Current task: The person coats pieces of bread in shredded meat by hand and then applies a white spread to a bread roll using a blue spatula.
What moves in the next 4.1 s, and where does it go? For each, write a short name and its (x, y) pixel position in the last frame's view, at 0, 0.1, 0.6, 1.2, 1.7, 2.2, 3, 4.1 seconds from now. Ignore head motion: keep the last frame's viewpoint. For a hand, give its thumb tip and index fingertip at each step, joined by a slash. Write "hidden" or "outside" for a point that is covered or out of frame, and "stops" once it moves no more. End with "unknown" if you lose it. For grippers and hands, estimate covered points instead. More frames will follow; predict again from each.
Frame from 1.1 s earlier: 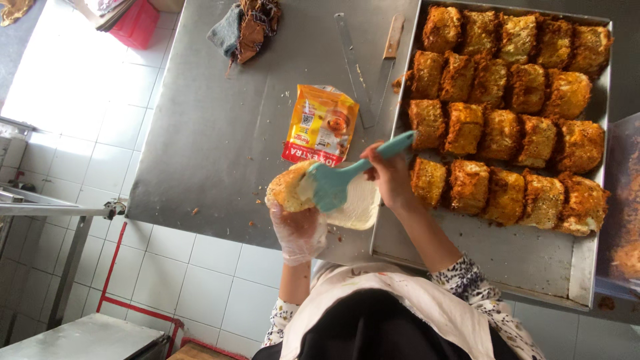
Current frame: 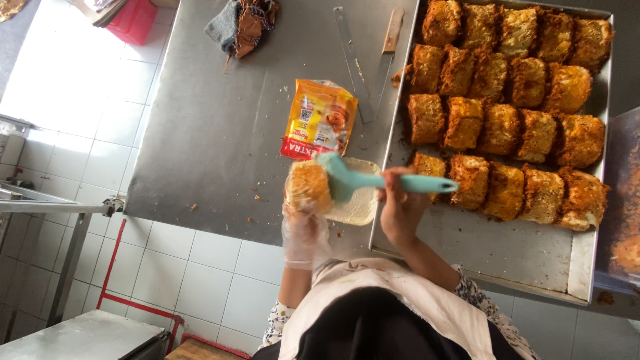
light blue spatula: (372, 181) (375, 186) (370, 171) (338, 180) (335, 195) (347, 201) (346, 183) (339, 197)
golden bread roll: (307, 187) (302, 186) (282, 213) (287, 206) (274, 194) (278, 192) (291, 179) (288, 174)
left hand: (306, 198)/(299, 172) (308, 193)/(298, 170) (269, 227)/(276, 201) (267, 220)/(282, 197) (262, 213)/(270, 188) (262, 212)/(272, 183) (268, 191)/(285, 170) (267, 190)/(283, 163)
right hand: (393, 176)/(386, 176) (399, 181)/(391, 181) (367, 166)/(368, 170) (332, 164)/(335, 173) (346, 185)/(343, 192) (367, 194)/(363, 197) (348, 174)/(350, 179) (352, 196)/(350, 196)

